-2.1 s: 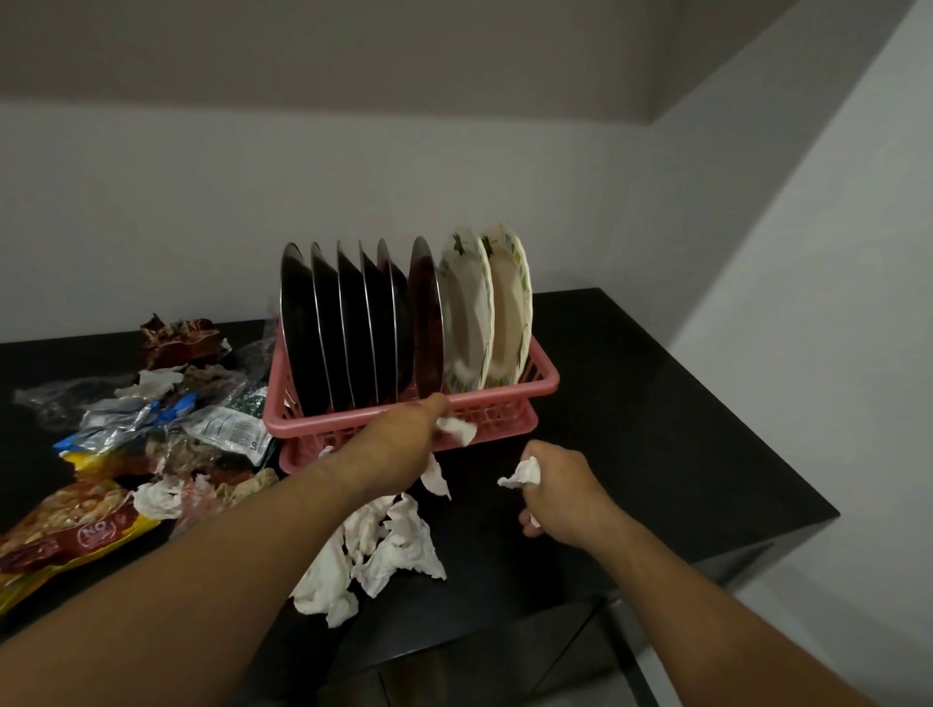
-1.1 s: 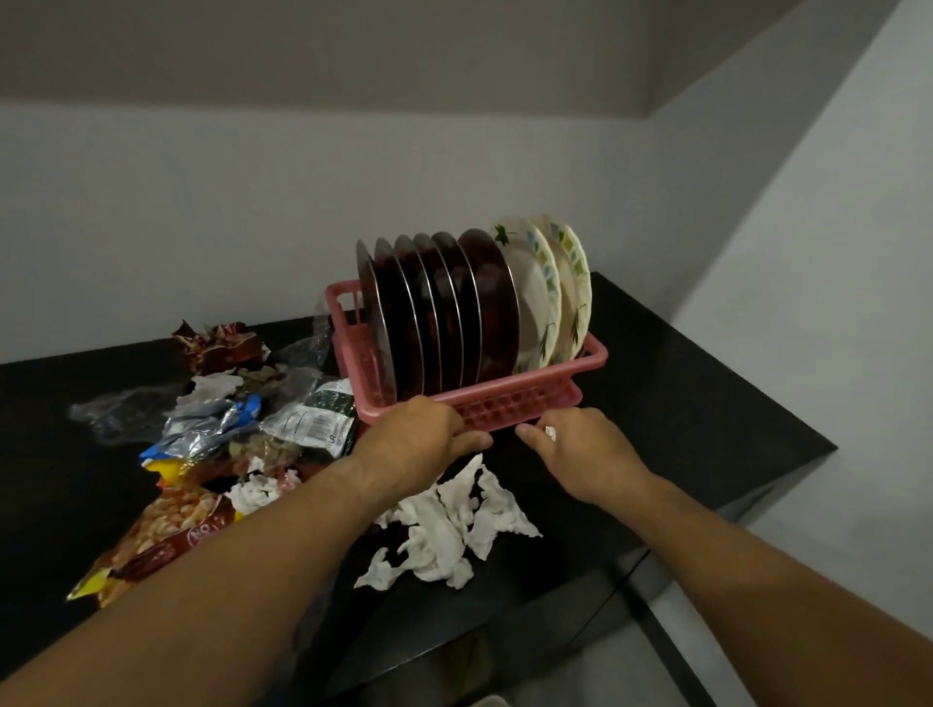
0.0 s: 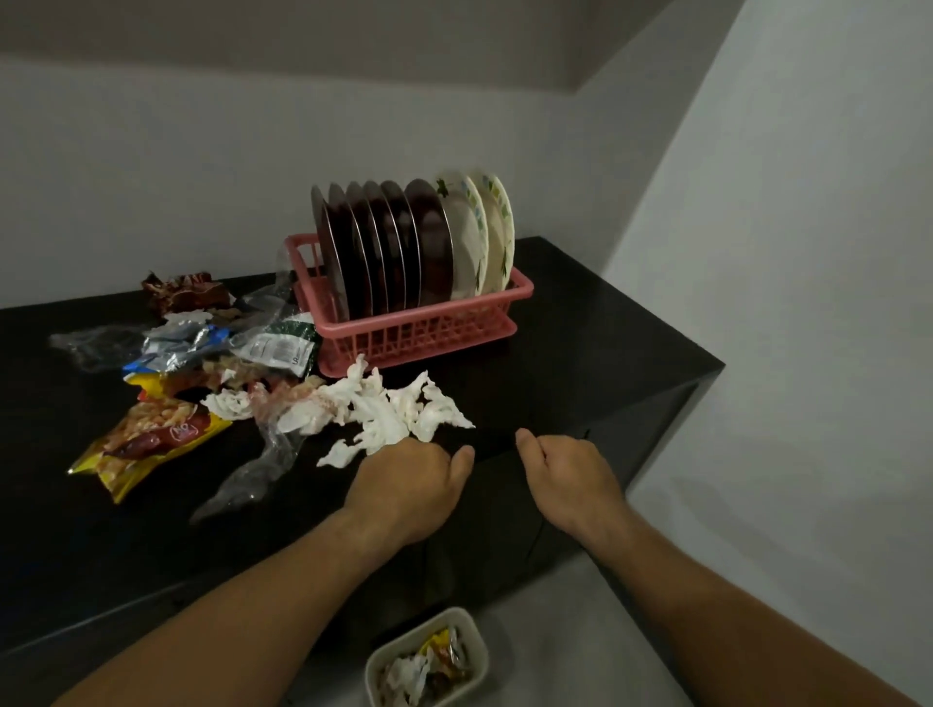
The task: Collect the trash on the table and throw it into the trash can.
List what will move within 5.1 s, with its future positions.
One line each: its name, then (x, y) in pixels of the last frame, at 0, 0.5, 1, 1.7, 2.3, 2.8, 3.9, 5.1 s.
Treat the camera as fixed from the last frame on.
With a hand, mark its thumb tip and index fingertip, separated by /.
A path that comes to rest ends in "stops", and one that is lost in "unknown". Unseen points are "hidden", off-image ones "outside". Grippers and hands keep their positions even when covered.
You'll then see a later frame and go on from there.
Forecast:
crumpled white tissue: (436, 410) (436, 410) (436, 410) (436, 410) (436, 410) (436, 410) (520, 393) hidden
left hand: (473, 443)/(439, 489) (430, 582)/(411, 621) (409, 668)/(401, 678) (437, 682)/(436, 665) (433, 517)/(422, 525) (426, 458)/(416, 465) (413, 412)/(421, 388) (342, 355)/(338, 363)
right hand: (517, 428)/(527, 483) (492, 585)/(494, 616) (432, 656)/(439, 656) (451, 643)/(451, 628) (453, 474)/(451, 479) (454, 461)/(463, 450) (522, 396)/(508, 383) (381, 404)/(395, 416)

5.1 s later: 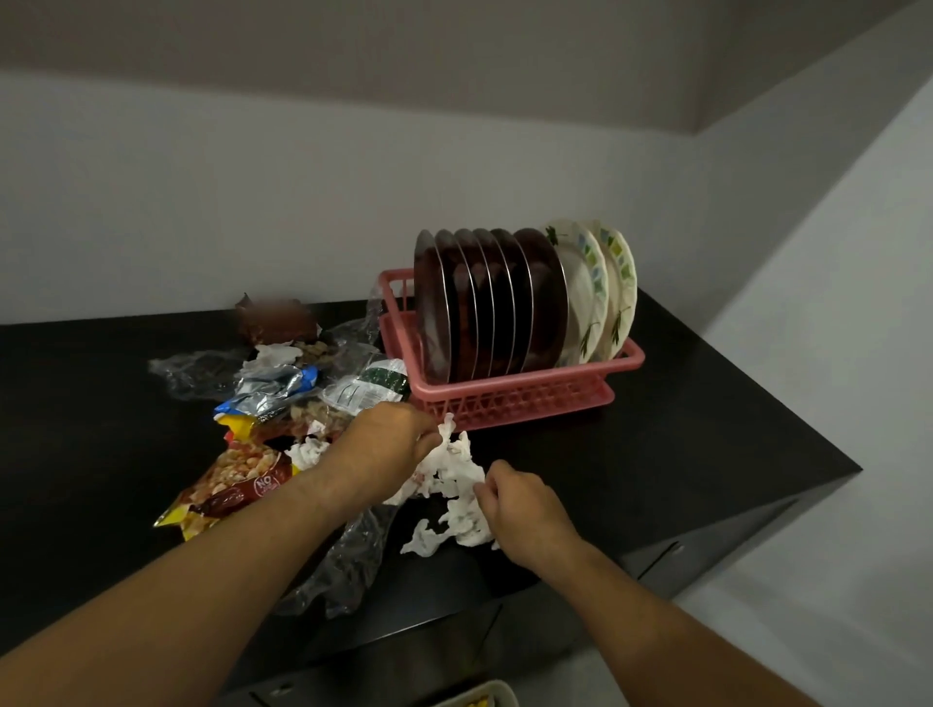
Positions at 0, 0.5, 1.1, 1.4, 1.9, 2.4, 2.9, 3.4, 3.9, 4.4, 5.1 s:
long twisted white tissue: (464, 510) (519, 458) (556, 470) (573, 469) (618, 464) (666, 452) (651, 453) (557, 569) outside outside outside
small white tissue scrap: hidden (494, 477) (494, 477) (494, 477) (531, 473) (563, 469) (507, 525) (423, 609) outside hidden hidden
left hand: (444, 428)/(435, 432) (459, 411)/(450, 416) (502, 424)/(490, 433) (515, 426)/(501, 434) (521, 478)/(495, 462) (555, 465)/(536, 468) (527, 453)/(532, 454) (421, 587)/(439, 585) outside outside outside
right hand: (475, 481)/(489, 497) (539, 409)/(516, 412) (591, 452)/(588, 451) (599, 427)/(574, 420) (614, 458)/(612, 454) (626, 456)/(633, 436) (612, 439)/(606, 435) (527, 557)/(537, 552) (539, 633)/(544, 692) outside outside

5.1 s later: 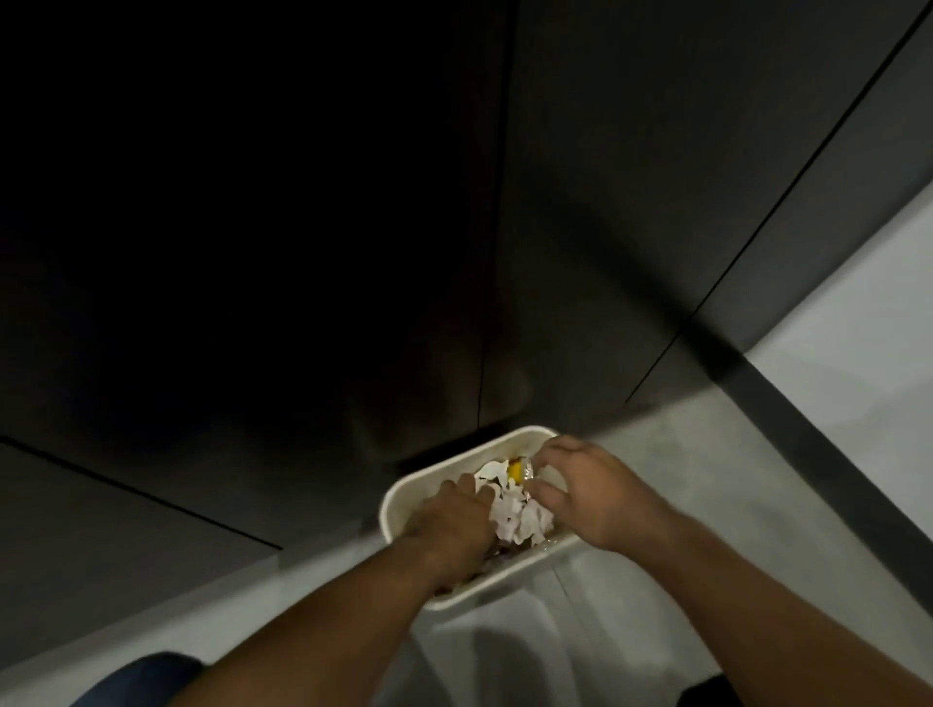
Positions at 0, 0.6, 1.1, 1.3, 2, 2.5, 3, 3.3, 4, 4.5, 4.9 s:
left hand: (495, 526)/(485, 498) (569, 282)/(513, 320) unknown
right hand: (525, 480)/(525, 461) (598, 229)/(586, 218) unknown

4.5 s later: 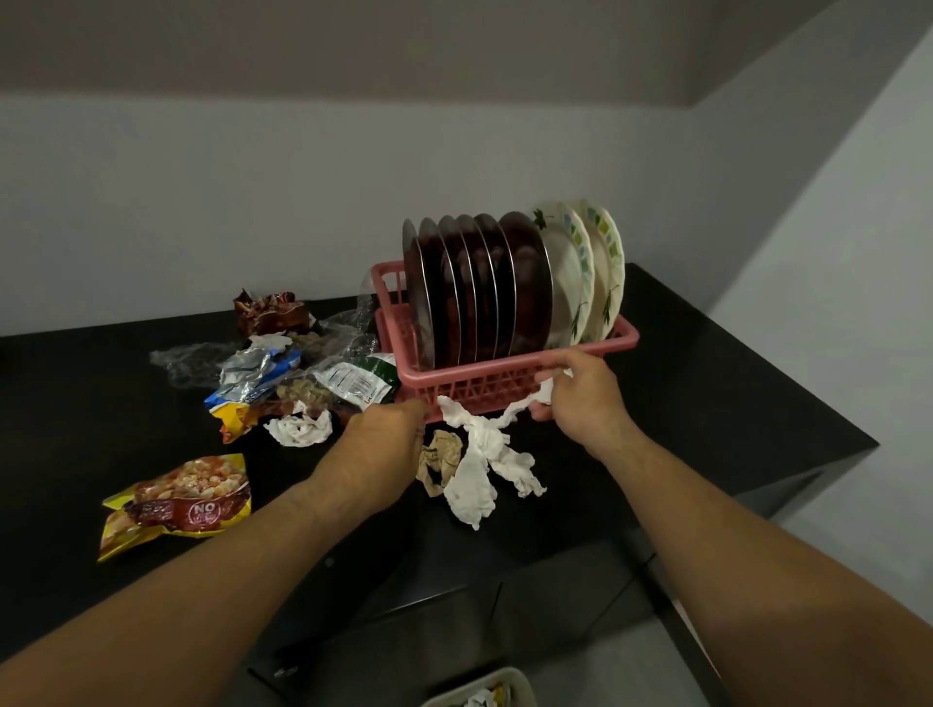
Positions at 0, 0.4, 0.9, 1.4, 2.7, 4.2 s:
crumpled white tissue: (510, 423) (514, 455) (540, 414) (551, 399) (521, 520) outside
left hand: (415, 419)/(427, 416) (443, 473)/(431, 453) (443, 453)/(436, 447) (451, 455)/(438, 452) (405, 465)/(360, 544) outside
right hand: (556, 378)/(537, 362) (498, 471)/(511, 443) (524, 412)/(537, 440) (550, 400)/(526, 393) (500, 514)/(491, 525) outside

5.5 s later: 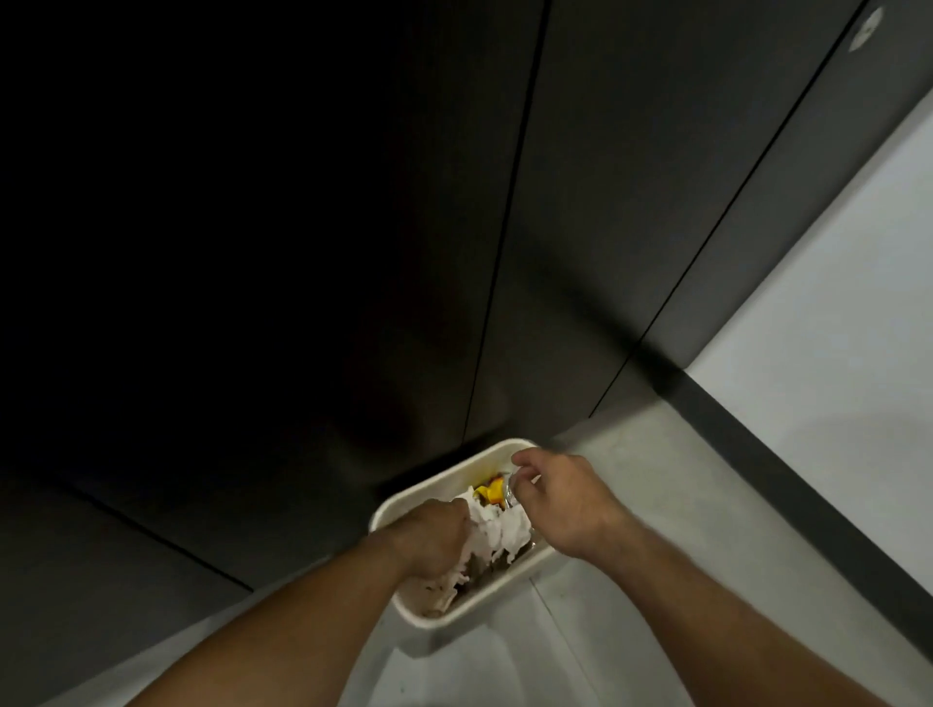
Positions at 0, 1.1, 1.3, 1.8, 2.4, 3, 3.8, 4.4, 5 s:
clear plastic bag with red stains: (455, 561) (442, 544) stops

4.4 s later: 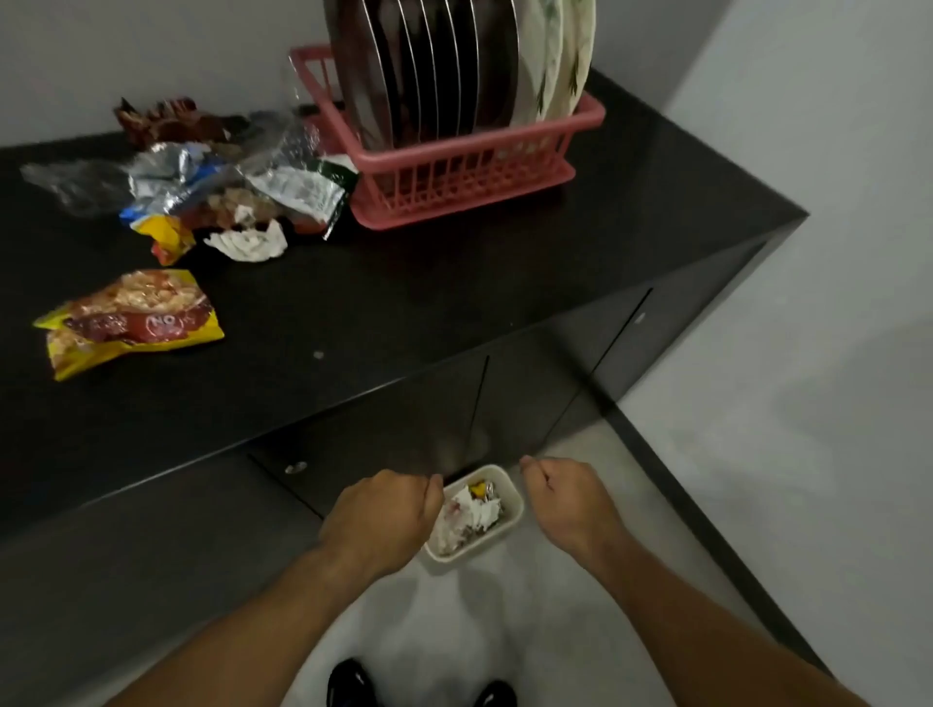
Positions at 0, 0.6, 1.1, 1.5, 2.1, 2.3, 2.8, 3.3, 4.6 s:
yellow and red snack bag: (131, 318) (131, 318) (131, 318) (131, 318) (131, 318) (131, 318) (131, 318) (201, 317) (183, 259)
round crumpled white tissue: (248, 242) (248, 242) (248, 242) (248, 242) (248, 242) (248, 242) (248, 242) (248, 242) (291, 266)
left hand: (440, 473)/(411, 523) (440, 533)/(429, 542) (458, 518)/(455, 521) (468, 516)/(470, 507) (486, 467)/(487, 457) (452, 434)/(450, 415) (123, 321)/(129, 275) (190, 340)/(208, 293) (185, 248)/(202, 251)
right hand: (527, 454)/(542, 503) (483, 515)/(488, 511) (477, 505)/(479, 488) (490, 503)/(487, 490) (537, 447)/(534, 429) (512, 404)/(507, 385) (269, 331)/(276, 304) (213, 300)/(237, 281) (282, 264)/(257, 270)

